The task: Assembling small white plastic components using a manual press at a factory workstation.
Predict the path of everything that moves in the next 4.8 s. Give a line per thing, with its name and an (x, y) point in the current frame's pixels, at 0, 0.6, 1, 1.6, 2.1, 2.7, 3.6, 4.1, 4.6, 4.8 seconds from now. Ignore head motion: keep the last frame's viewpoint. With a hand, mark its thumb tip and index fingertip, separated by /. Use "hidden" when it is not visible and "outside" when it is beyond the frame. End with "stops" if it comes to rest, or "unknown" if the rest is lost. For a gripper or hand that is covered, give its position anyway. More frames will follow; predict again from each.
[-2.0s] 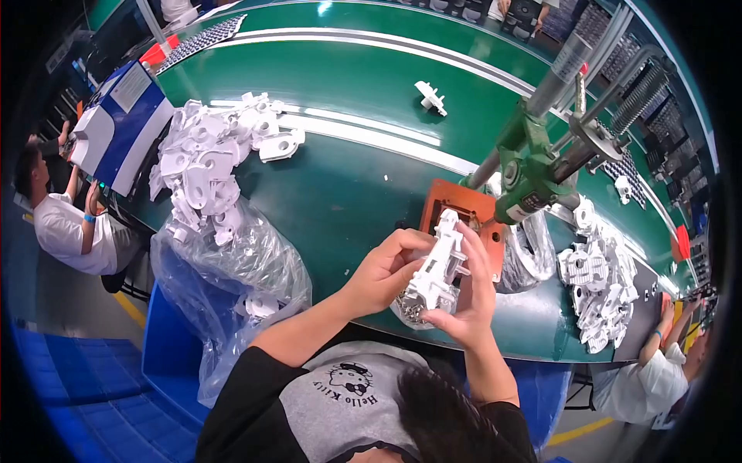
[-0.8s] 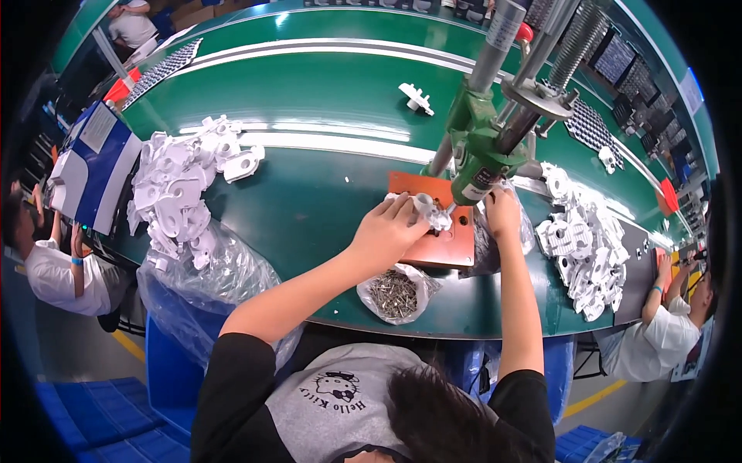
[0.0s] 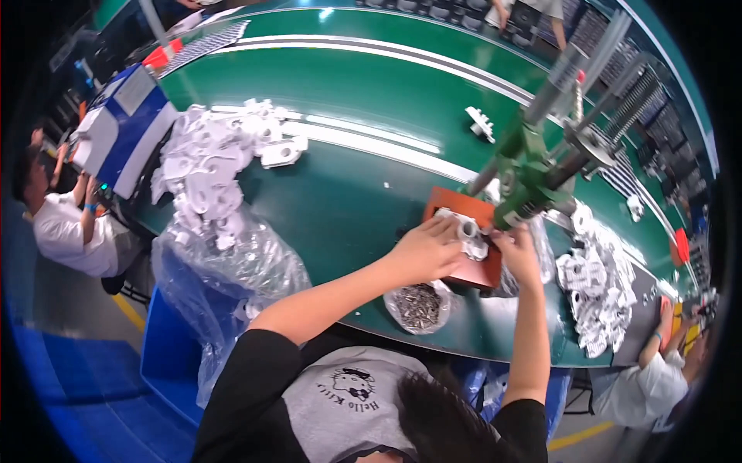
white plastic housing assembly: (461, 233) (457, 237) (457, 237) (457, 237) (457, 237) (462, 234) (461, 232) (460, 234) (478, 242) (465, 236)
press lever with red knob: (579, 102) (579, 102) (579, 102) (579, 102) (579, 102) (579, 102) (579, 102) (579, 102) (597, 126) (618, 146)
small metal pin: hidden hidden hidden (427, 312) (495, 250) (483, 235) (483, 240) hidden hidden hidden
left hand: (458, 264)/(457, 249) (472, 394)/(512, 380) (441, 414)/(464, 405) (500, 427)/(519, 419) (405, 257)/(436, 246) (458, 278)/(460, 236) (459, 279)/(460, 238) (459, 280)/(459, 245) (467, 285)/(470, 253) (457, 278)/(458, 245)
right hand: (494, 233)/(496, 218) (484, 239)/(496, 227) (426, 318)/(425, 309) (430, 313)/(435, 307) (500, 252)/(504, 240) (484, 236)/(486, 235) (483, 246)/(487, 241) (471, 268)/(482, 240) (606, 85)/(595, 76) (657, 83)/(648, 77)

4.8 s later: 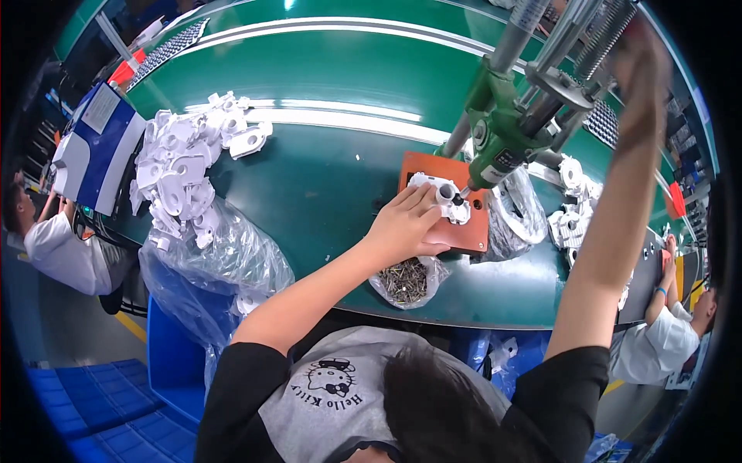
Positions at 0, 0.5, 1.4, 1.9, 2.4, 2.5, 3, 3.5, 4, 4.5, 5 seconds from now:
white plastic housing assembly: (441, 197) (450, 204) (373, 57) stops
white plastic cover with tube: (249, 140) (249, 140) (249, 140) (245, 137) (248, 156) (264, 144) (447, 230) (455, 229) (461, 197) (450, 198) (445, 195)
white plastic base plate: hidden hidden (611, 260) (615, 257) (606, 250) (583, 241) (454, 235) (463, 236) (461, 203) (454, 208) (454, 210)
press lever with red knob: (601, 83) (609, 253) (552, 47) stops
left hand: (442, 243)/(438, 208) (431, 226)/(423, 182) (344, 110)/(325, 91) (259, 146)/(252, 125) (241, 155)/(241, 140) (250, 153)/(247, 140) (421, 265)/(416, 236) (429, 257)/(440, 231) (432, 211)/(444, 196) (433, 218)/(440, 207) (436, 223)/(443, 207)
right hand: (634, 18)/(624, 14) (603, 371)/(578, 358) (600, 264)/(610, 261) (609, 261)/(623, 258) (616, 264)/(624, 251) (597, 258)/(610, 241) (430, 262)/(475, 212) (482, 239)/(494, 211) (505, 171)/(504, 168) stops

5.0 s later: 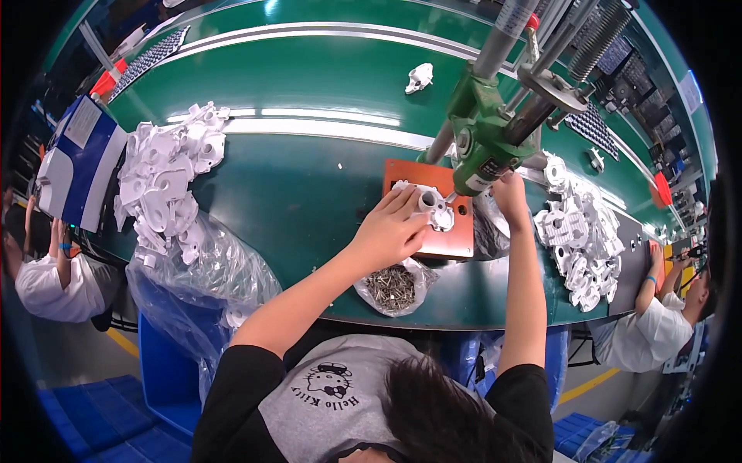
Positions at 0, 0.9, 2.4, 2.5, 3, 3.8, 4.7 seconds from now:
press lever with red knob: (533, 49) (533, 49) (533, 49) (533, 49) (533, 49) (533, 49) (594, 186)
small metal pin: hidden hidden (419, 267) (425, 269) (454, 202) (450, 204) hidden
right hand: (488, 172)/(489, 174) (445, 222)/(447, 204) (423, 273)/(426, 272) (432, 267)/(435, 268) (459, 202)/(460, 197) (455, 223)/(453, 204) (653, 181)/(644, 169)

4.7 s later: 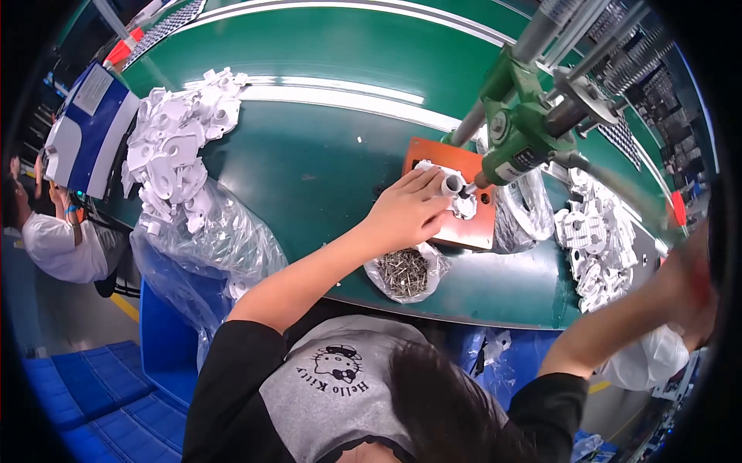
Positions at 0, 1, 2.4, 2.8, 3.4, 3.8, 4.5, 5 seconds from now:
white plastic cover with tube: (451, 188) (453, 191) (393, 209) (375, 217) (423, 261) (409, 277) (388, 317) (383, 338)
white plastic base plate: (460, 203) (459, 200) (400, 210) (374, 215) (432, 267) (417, 280) (398, 319) (400, 339)
press lever with red knob: (626, 194) (628, 105) (576, 43) stops
small black roller: (465, 193) (465, 193) hidden hidden (436, 234) (412, 253) (389, 292) (387, 309)
left hand: (440, 214)/(446, 200) (452, 204)/(453, 161) (396, 181)/(426, 192) (376, 192)/(418, 200) (429, 255)/(418, 216) (400, 256)/(403, 242) (379, 292)/(387, 286) (372, 308)/(386, 299)
right hand: (683, 201)/(674, 187) (669, 101)/(658, 63) (497, 261)/(491, 254) (483, 259)/(476, 252) (417, 288)/(433, 210) (388, 300)/(415, 232) (381, 344)/(390, 276) (389, 362)/(389, 301)

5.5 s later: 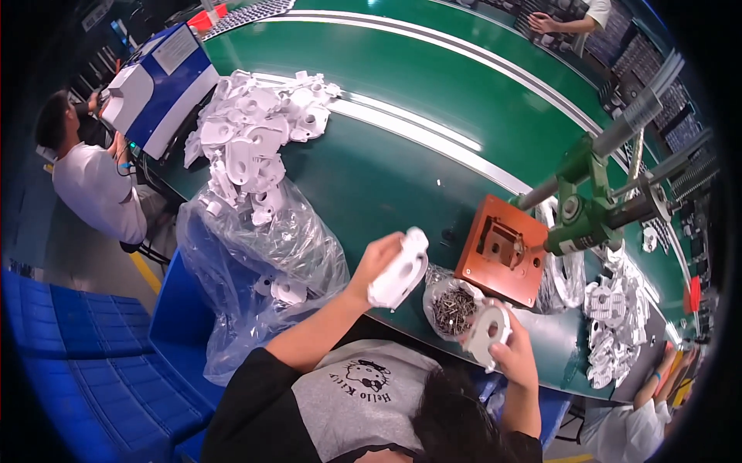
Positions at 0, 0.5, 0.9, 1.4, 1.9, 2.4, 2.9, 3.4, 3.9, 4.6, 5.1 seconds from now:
white plastic cover with tube: (398, 271) (477, 313) (488, 326) (474, 333) (513, 329) (534, 308) (535, 283) (527, 258) (524, 255) (523, 251) (523, 249)
white plastic base plate: (488, 336) (479, 314) (487, 330) (473, 337) (511, 336) (532, 315) (536, 293) (525, 267) (523, 267) (523, 264) (519, 262)
small black roller: (456, 318) (470, 288) (489, 300) (466, 313) (521, 320) (544, 307) (535, 281) (525, 257) stops
small metal pin: hidden hidden hidden hidden hidden hidden hidden (466, 323) (503, 305) (527, 254) (524, 255)
left hand: (406, 248)/(415, 245) (464, 284)/(468, 277) (481, 302)/(479, 289) (453, 318)/(450, 305) (486, 248)/(482, 252) (479, 245)/(477, 215) (505, 295)/(515, 281) (493, 269)/(497, 262) (498, 275)/(510, 259) (503, 286)/(514, 260) (502, 288)/(509, 262)
right hand: (491, 344)/(486, 300) (432, 330)/(463, 275) (455, 336)/(483, 280) (431, 350)/(471, 290) (486, 347)/(518, 303) (511, 320)/(545, 296) (515, 291)/(533, 273) (464, 329)/(472, 322) (501, 309)/(505, 301) (530, 256)/(532, 249) (513, 286)/(525, 259)

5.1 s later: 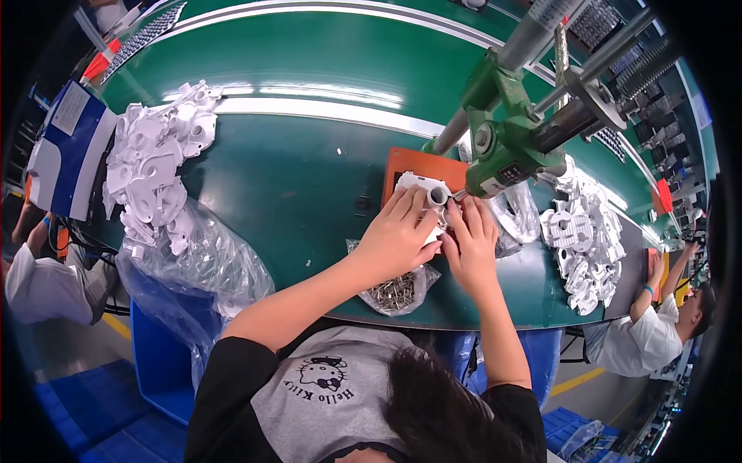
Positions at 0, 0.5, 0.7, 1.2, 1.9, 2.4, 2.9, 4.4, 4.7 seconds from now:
white plastic cover with tube: (431, 198) (436, 202) (444, 204) (454, 207) (395, 76) stops
white plastic base plate: (436, 213) (444, 213) (452, 216) (455, 218) (398, 81) (398, 81) (398, 81) (398, 81) hidden
white plastic cover with tube: hidden (198, 132) (198, 132) (198, 132) (198, 132) (204, 145) (441, 271) (447, 208) (449, 201)
white plastic base plate: hidden hidden hidden hidden (558, 162) (563, 168) (452, 256) (447, 223) (449, 215)
press lever with red knob: (561, 56) (570, 42) (627, 141) (642, 231) (573, 47) stops
left hand: (434, 242)/(433, 212) (432, 242)/(433, 212) (432, 241)/(430, 213) (424, 208)/(431, 176) (308, 98)/(290, 79) (207, 142)/(205, 134) (421, 270)/(431, 244) (411, 229)/(420, 216) (419, 223)/(426, 209)
right hand: (449, 235)/(453, 202) (581, 13)/outside (687, 120)/(682, 94) (678, 245)/(669, 223) (556, 173)/(568, 156) (553, 173)/(569, 161) (422, 317)/(459, 232) (545, 164)/(551, 151) (547, 181)/(547, 175)

